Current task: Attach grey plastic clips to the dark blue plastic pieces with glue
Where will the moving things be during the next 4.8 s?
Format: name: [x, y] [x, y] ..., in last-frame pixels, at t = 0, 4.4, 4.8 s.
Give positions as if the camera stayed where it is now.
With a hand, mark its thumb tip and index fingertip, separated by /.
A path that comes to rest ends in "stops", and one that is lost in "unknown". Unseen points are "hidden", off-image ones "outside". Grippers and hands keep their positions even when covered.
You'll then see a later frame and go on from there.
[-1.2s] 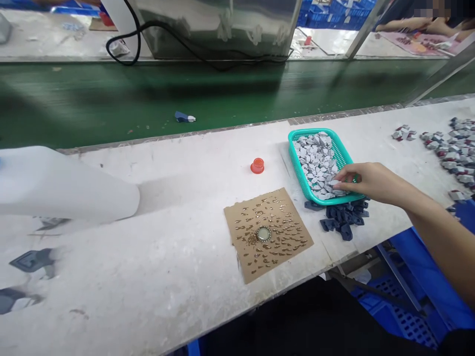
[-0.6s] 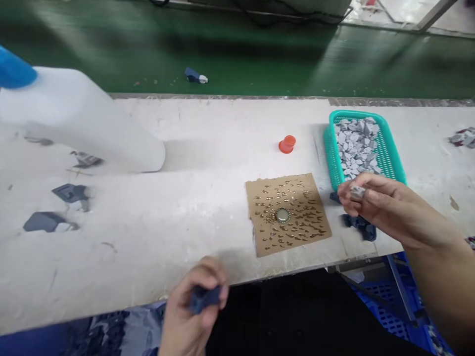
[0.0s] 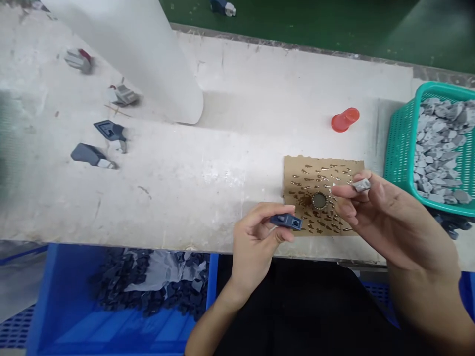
dark blue plastic piece: hidden [255, 239] [279, 209]
left hand: [302, 231]/[294, 213] [269, 265]/[255, 226] [291, 219]/[274, 193]
right hand: [368, 187]/[356, 186] [339, 218]/[327, 204] [332, 212]/[320, 203]

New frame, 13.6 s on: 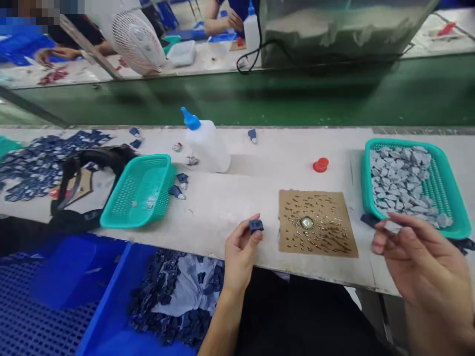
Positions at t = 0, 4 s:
dark blue plastic piece: [255, 225] [256, 154]
left hand: [260, 230]/[259, 215] [192, 266]/[175, 259]

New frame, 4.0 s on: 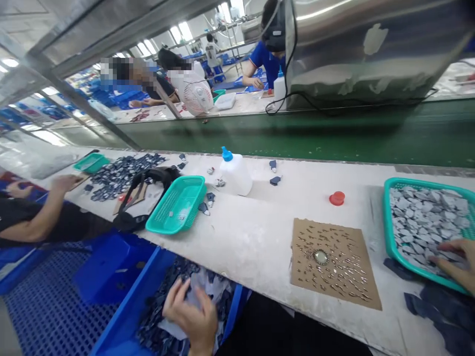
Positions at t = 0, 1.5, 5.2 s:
dark blue plastic piece: hidden [296, 255] [269, 183]
left hand: [207, 277]/[194, 266] [299, 266]/[295, 249] [247, 228]/[242, 222]

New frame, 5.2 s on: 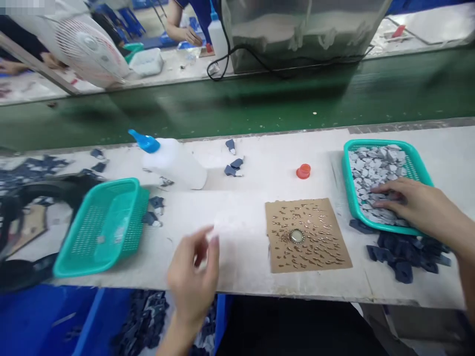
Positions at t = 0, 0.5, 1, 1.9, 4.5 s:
dark blue plastic piece: hidden hidden [183, 334] [237, 261] [231, 196]
grey plastic clip: hidden hidden [350, 234] [319, 241] hidden
left hand: [214, 238]/[206, 231] [211, 343]/[208, 325] [191, 336]/[190, 329] [258, 268]/[253, 257] [181, 333]/[166, 330]

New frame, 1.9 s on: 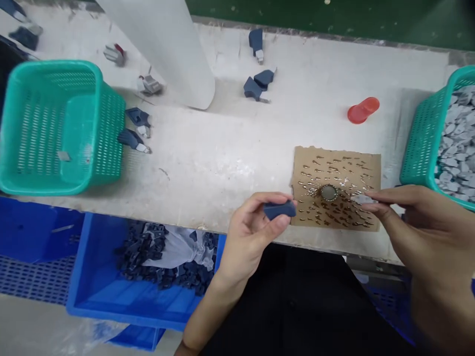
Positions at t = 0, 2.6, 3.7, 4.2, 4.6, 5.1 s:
dark blue plastic piece: [280, 210] [260, 113] stops
dark blue plastic piece: hidden hidden hidden [157, 299] [260, 238] [302, 220]
left hand: [291, 219]/[285, 206] [178, 258]/[161, 253] [186, 274]/[180, 269] [169, 299]/[161, 281] [266, 257]/[256, 216] [309, 229]/[306, 201]

